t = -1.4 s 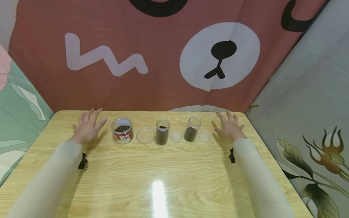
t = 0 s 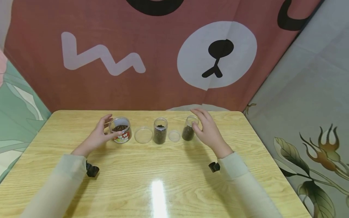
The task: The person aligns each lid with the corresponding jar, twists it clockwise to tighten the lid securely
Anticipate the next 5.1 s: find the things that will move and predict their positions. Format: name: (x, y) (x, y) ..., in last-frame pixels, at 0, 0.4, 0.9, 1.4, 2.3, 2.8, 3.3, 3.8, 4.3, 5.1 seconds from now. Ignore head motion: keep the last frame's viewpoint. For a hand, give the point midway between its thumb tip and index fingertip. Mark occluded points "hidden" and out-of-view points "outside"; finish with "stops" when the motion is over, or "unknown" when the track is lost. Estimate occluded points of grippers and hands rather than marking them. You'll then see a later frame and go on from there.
right hand: (193, 116) (182, 120) (167, 129) (151, 136) (137, 142) (136, 144) (139, 145) (138, 146) (136, 141) (136, 143)

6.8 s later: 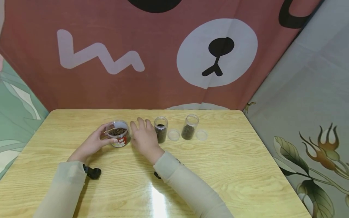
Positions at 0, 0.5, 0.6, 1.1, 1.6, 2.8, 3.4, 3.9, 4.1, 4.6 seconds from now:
wide clear jar with red label and brown contents: (118, 134) (118, 136) (118, 136) (120, 138) (121, 139) (128, 143) stops
large clear round lid: hidden hidden hidden (136, 130) (139, 132) (138, 131) (133, 132) (131, 133) (131, 133) (128, 135)
left hand: (116, 130) (115, 132) (115, 132) (118, 135) (119, 136) (123, 141) stops
right hand: (133, 131) (133, 129) (132, 128) (129, 130) (134, 132) (137, 133) (136, 137) (135, 139) (134, 140) (131, 142)

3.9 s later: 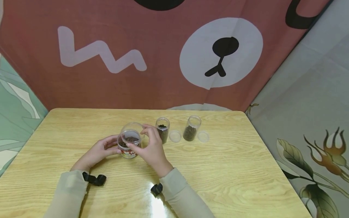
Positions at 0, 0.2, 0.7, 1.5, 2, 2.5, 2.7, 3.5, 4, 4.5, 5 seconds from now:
right hand: (136, 140) (135, 141) (132, 143) (131, 143) (131, 135) (129, 135) (129, 135) (124, 134) (124, 136) (124, 137) (127, 134)

